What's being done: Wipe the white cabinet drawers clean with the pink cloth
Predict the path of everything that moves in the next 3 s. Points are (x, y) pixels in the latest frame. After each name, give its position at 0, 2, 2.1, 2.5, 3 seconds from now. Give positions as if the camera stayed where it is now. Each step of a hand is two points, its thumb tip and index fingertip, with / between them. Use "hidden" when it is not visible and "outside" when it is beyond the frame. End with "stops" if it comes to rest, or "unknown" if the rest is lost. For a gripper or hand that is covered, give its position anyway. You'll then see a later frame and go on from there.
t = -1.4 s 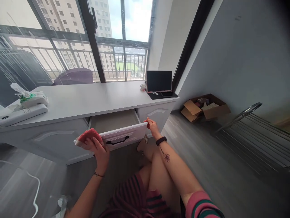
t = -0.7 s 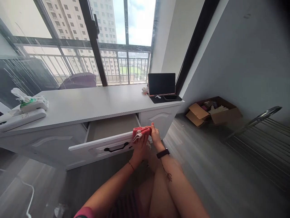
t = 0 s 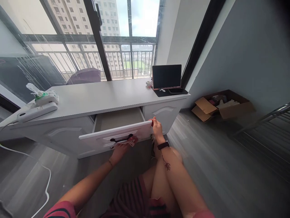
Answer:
pink cloth: (130, 141) (97, 145) (100, 146) (106, 152) (114, 159)
white drawer with black handle: (119, 133) (119, 132) (120, 132) (118, 133) (117, 123)
left hand: (124, 147)/(131, 143) (104, 152)/(101, 143) (106, 154)/(104, 145) unknown
right hand: (155, 117)/(148, 122) (153, 120)/(148, 122) (153, 120)/(148, 122) (125, 141)/(125, 137) (121, 128)/(122, 127)

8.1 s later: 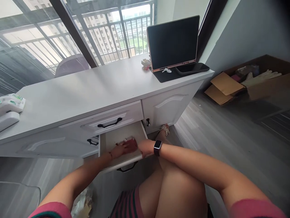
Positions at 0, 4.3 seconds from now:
white drawer with black handle: (124, 156) (121, 147)
right hand: (143, 159)/(143, 154) (143, 136)/(145, 134)

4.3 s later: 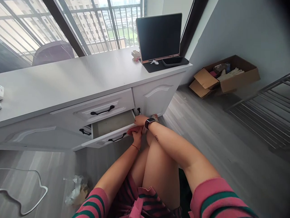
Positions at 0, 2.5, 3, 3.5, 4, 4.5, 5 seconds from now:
pink cloth: hidden (101, 148) (108, 153) (108, 153) (104, 156) (99, 165) (90, 173)
white drawer with black handle: (115, 133) (114, 133) (114, 133) (111, 128) (113, 122) (109, 125) (109, 125)
right hand: (134, 122)/(136, 121) (132, 121)/(131, 120) (120, 143)/(120, 139) (116, 131)/(118, 129) (119, 131)/(117, 122) (113, 137)/(109, 133) (125, 145)/(121, 143)

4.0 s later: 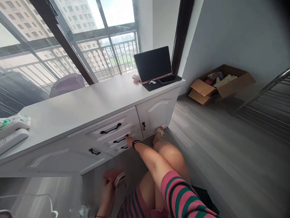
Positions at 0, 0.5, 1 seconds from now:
pink cloth: (114, 177) (109, 187) (101, 197)
left hand: (115, 175)/(112, 173) (110, 190)/(109, 190) (97, 201)/(95, 199)
right hand: (126, 147)/(124, 139) (123, 155)/(117, 151) (134, 162)/(130, 160)

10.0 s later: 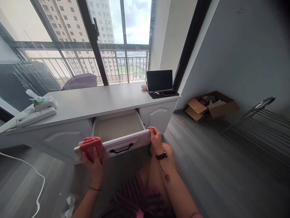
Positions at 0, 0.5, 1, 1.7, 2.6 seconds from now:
pink cloth: (92, 147) (131, 136) (145, 139) (104, 158) (128, 143)
left hand: (102, 155)/(95, 148) (129, 149)/(135, 140) (143, 148)/(150, 142) (99, 167)/(111, 161) (124, 154)/(133, 146)

